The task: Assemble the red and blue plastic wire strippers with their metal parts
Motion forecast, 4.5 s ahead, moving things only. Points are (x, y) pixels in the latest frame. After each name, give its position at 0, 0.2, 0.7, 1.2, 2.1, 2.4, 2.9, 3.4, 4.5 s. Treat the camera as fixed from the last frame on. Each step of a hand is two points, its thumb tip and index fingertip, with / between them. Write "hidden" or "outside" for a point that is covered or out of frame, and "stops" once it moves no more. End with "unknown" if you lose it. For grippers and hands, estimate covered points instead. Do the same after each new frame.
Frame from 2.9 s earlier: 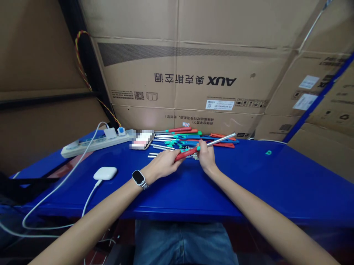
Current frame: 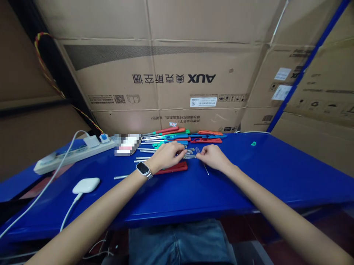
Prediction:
red long-nozzle lighter: (165, 169) (165, 169) (165, 169) (165, 169) (165, 169) (165, 169) (165, 169) (164, 169) (156, 170)
small purple-handled screwdriver: (201, 158) (181, 150) (156, 149) (169, 144) (179, 143) (179, 142) (184, 143) (187, 146) (181, 148)
left hand: (186, 151)/(181, 157) (168, 143)/(165, 151) (152, 144)/(149, 153) (156, 146)/(155, 150) (168, 156)/(167, 158) (168, 157)/(167, 158) (178, 158)/(178, 161) (184, 171)/(179, 167) (178, 171)/(173, 167)
right hand: (196, 156)/(203, 159) (175, 143)/(181, 145) (153, 150)/(155, 148) (165, 145)/(169, 142) (177, 142)/(181, 139) (175, 141)/(181, 139) (179, 139)/(184, 141) (182, 138)/(187, 141) (176, 145)/(180, 147)

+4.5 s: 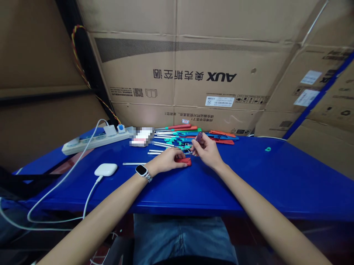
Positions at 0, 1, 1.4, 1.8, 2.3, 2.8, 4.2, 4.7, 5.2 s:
left hand: (190, 166)/(185, 162) (189, 166)/(185, 163) (190, 148)/(188, 145) (198, 136)/(192, 139) (198, 135)/(195, 132) (196, 134)/(198, 135) (200, 136)/(197, 138) (188, 138)/(189, 139) (190, 165)/(189, 161)
right hand: (192, 140)/(195, 144) (188, 144)/(192, 146) (186, 145)/(193, 148) (185, 144)/(189, 145) (188, 145)/(194, 146) (191, 141)/(191, 144) (187, 143)/(194, 142) (188, 145)/(197, 145) (192, 136)/(185, 134)

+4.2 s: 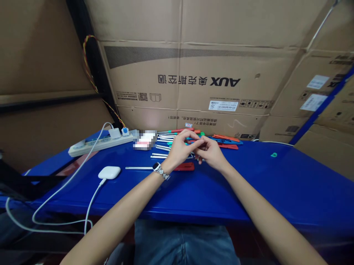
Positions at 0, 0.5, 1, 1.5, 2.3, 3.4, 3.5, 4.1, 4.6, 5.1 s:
small purple-handled screwdriver: (197, 152) (198, 151) (195, 150) (195, 149) (196, 149) (196, 150) (196, 150) (196, 151) (197, 149) (207, 151)
left hand: (204, 141)/(200, 142) (191, 143)/(193, 143) (193, 169)/(192, 166) (193, 170)/(191, 165) (194, 169)/(192, 165) (193, 170)/(191, 165) stops
right hand: (190, 148)/(198, 146) (191, 149)/(200, 149) (195, 141)/(188, 138) (188, 145)/(188, 135) (195, 138)/(196, 138) (195, 140)/(197, 144) (192, 141)/(198, 145) (196, 141)/(194, 142) (193, 141)/(199, 144) (205, 144)/(210, 155)

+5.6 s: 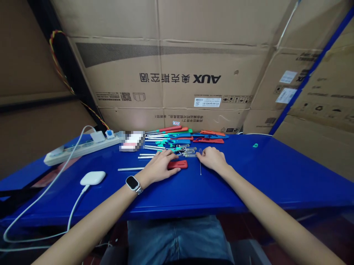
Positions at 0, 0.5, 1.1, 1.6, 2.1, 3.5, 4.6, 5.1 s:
red long-nozzle lighter: (165, 166) (173, 158) (175, 136) (174, 136) stops
left hand: (180, 169)/(179, 159) (184, 162)/(187, 157) (168, 151)/(176, 141) (161, 147)/(168, 137) (154, 142)/(162, 138) (163, 145)/(166, 145) (163, 145)/(165, 145) (161, 146)/(163, 144)
right hand: (197, 153)/(202, 160) (183, 161)/(180, 155) (187, 138)/(184, 137) (183, 137)/(181, 133) (184, 138)/(184, 134) (179, 139)/(178, 137) stops

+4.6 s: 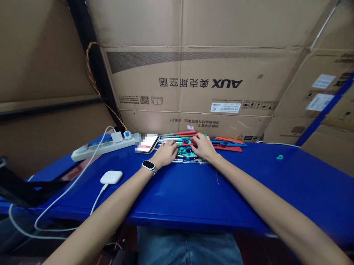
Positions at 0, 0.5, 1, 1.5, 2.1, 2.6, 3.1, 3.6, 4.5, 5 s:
red plastic shell half: (228, 148) (228, 148) (228, 148) (228, 148) (228, 148) (223, 146) (228, 147) (226, 148) (183, 169) (184, 155)
red plastic shell half: hidden hidden hidden hidden hidden hidden hidden (224, 150) (185, 175) (186, 176)
left hand: (177, 149)/(179, 149) (175, 150)/(177, 148) (177, 151)/(179, 150) (178, 152)/(179, 150) (178, 151)/(180, 150) (202, 148)/(203, 148) (217, 148)/(216, 145) (214, 148)/(217, 143) (178, 179)/(180, 163) (181, 161)/(181, 152)
right hand: (192, 145)/(191, 142) (191, 143)/(191, 140) (191, 143)/(190, 139) (194, 140)/(191, 140) (192, 141)/(188, 138) (229, 149)/(224, 147) (230, 151)/(227, 144) (228, 154)/(226, 146) (197, 166)/(192, 167) (196, 154)/(195, 150)

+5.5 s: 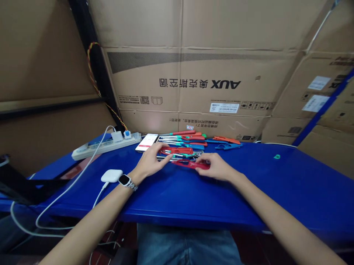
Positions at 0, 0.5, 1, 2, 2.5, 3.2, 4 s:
red plastic shell half: (178, 151) (183, 171) stops
red plastic shell half: (192, 165) (192, 143) stops
left hand: (171, 154)/(169, 148) (179, 175)/(175, 169) (174, 154)/(175, 155) (186, 151)/(185, 151) (186, 150)/(187, 150) stops
right hand: (197, 169)/(196, 167) (193, 145)/(194, 145) (195, 145)/(193, 143) (191, 152)/(191, 152) (192, 152)/(191, 152) (192, 151)/(191, 151) (191, 152)/(189, 153)

